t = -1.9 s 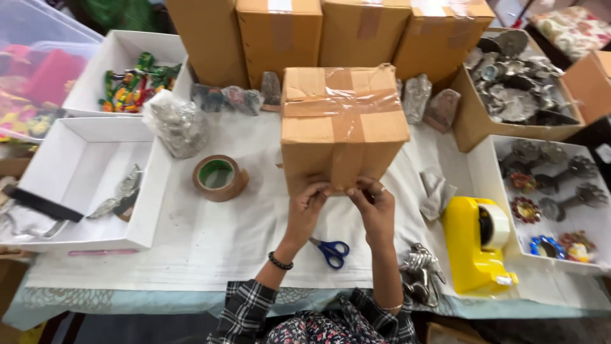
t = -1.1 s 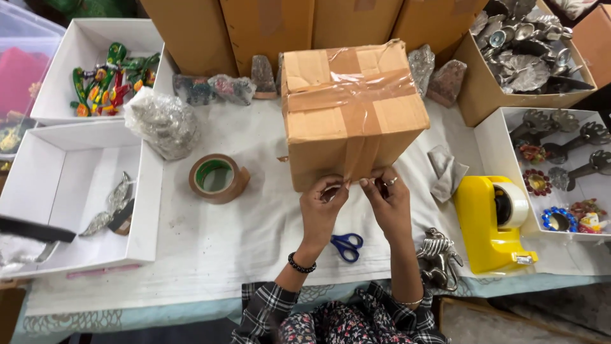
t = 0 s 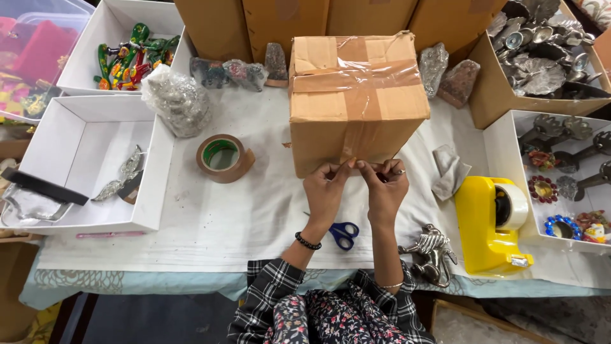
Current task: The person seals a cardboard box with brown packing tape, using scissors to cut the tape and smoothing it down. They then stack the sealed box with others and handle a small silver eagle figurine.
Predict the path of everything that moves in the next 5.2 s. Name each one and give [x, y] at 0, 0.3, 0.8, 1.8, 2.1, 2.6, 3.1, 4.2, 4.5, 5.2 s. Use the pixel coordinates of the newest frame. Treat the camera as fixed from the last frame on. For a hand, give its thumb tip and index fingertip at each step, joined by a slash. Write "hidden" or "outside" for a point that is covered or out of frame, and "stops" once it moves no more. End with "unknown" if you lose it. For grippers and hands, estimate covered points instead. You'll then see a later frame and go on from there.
taped cardboard box: [356, 101] [356, 101] [356, 101] [356, 101] [356, 101] [356, 101] [356, 101] [354, 112] [348, 93] [339, 94]
left hand: [351, 162]/[348, 174] [352, 169]/[345, 182] [343, 182]/[356, 189] [341, 165]/[341, 176] [366, 171]/[377, 154] [349, 154]/[367, 135] [319, 196]/[316, 167] [317, 109]/[338, 89] [261, 88]/[271, 64] [273, 84]/[294, 76]
right hand: [363, 163]/[383, 169] [364, 170]/[382, 173] [378, 193]/[376, 180] [359, 164]/[376, 168] [372, 159]/[388, 169] [389, 167]/[395, 176] [358, 100]/[386, 65] [360, 104]/[348, 81] [451, 79]/[395, 82] [406, 114]/[412, 75]

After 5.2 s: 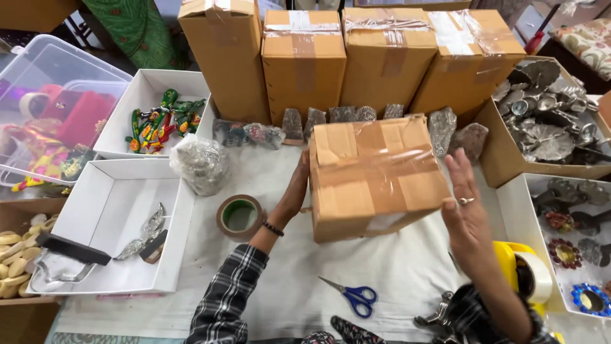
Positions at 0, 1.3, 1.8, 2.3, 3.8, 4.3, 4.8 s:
taped cardboard box: [374, 178] [401, 254] [395, 248] [379, 245] [386, 152] outside outside
left hand: [303, 158]/[322, 146] [307, 201]/[330, 210] [306, 203]/[320, 206] [296, 211]/[311, 208] [279, 135]/[295, 130] outside outside

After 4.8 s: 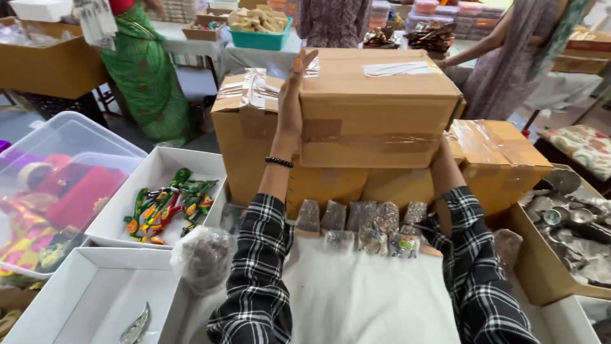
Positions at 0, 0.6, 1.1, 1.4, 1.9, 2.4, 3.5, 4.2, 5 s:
taped cardboard box: [376, 107] [387, 101] [399, 114] [418, 192] outside stops
plastic-wrapped painted elephant figurine: [276, 251] [276, 251] [276, 251] [276, 251] [277, 242] [282, 239] [284, 255] stops
left hand: [296, 67]/[311, 50] [238, 96]/[237, 89] [238, 105]/[235, 99] [270, 190]/[248, 170] [283, 276]/[287, 234] [276, 242]/[286, 229] outside/[296, 325] outside outside
right hand: outside/[420, 1] [424, 132]/[429, 122] [405, 131]/[417, 126] [401, 159]/[422, 145] [345, 299]/[344, 290] [347, 311]/[343, 303] [351, 313]/[348, 306] outside outside

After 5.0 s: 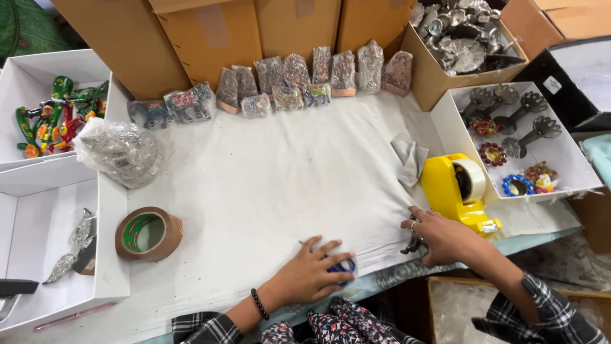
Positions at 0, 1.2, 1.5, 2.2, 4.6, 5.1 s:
blue-handled scissors: [339, 268] [307, 190] [505, 135] [489, 148] stops
silver eagle figurine on black base: [76, 250] [76, 250] [76, 250] [76, 250] [298, 161] [292, 162]
small grey cloth: [409, 159] [313, 173] [288, 177] [280, 180] [288, 190] [288, 190]
left hand: [340, 287]/[351, 275] [315, 208]/[334, 184] [514, 174]/[553, 152] [326, 99]/[346, 98] [301, 181]/[281, 152] [281, 175]/[280, 159]
right hand: [429, 261]/[402, 224] [292, 186]/[290, 177] [294, 186]/[285, 181] [289, 183]/[281, 178] [477, 281]/[444, 271] [300, 170]/[300, 159]

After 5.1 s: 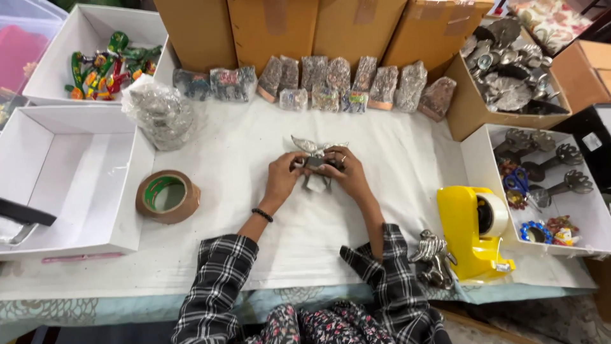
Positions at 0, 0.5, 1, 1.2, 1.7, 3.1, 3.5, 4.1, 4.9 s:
silver eagle figurine on black base: [316, 157] [321, 152] [330, 163] [323, 158] [320, 152] [304, 142] [317, 143] [326, 149] [318, 153]
small grey cloth: [317, 183] [317, 183] [382, 155] [329, 154] [347, 157] [366, 153] [355, 151] [360, 135] [355, 145]
left hand: [303, 167]/[305, 151] [303, 154]/[300, 137] [312, 172]/[319, 162] [310, 176]/[321, 163] [317, 166]/[297, 137] [284, 147]/[289, 140] [312, 159]/[307, 143] [316, 160]/[319, 149] [319, 162]/[315, 149]
right hand: [323, 166]/[325, 155] [317, 185]/[320, 171] [382, 146]/[385, 136] [326, 162]/[322, 149] [345, 148]/[345, 146] [373, 142]/[380, 132] [358, 138]/[359, 127] [351, 142]/[351, 133] [349, 141]/[347, 141]

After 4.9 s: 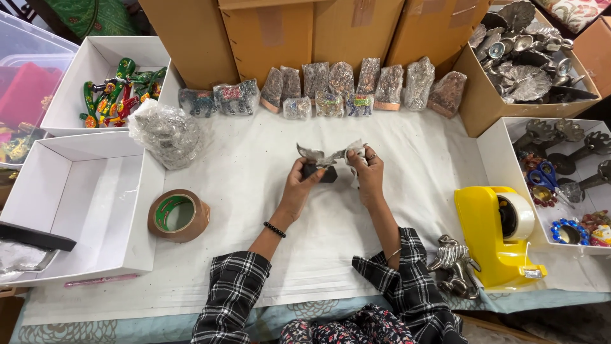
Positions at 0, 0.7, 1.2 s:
silver eagle figurine on black base: [322, 163] [327, 178] [326, 185]
small grey cloth: [355, 156] [355, 165] [340, 174]
left hand: [322, 173]/[318, 159] [326, 189]/[328, 160] [331, 187]/[335, 171]
right hand: [353, 150]/[350, 150] [349, 155]/[340, 165] [335, 165]/[341, 148]

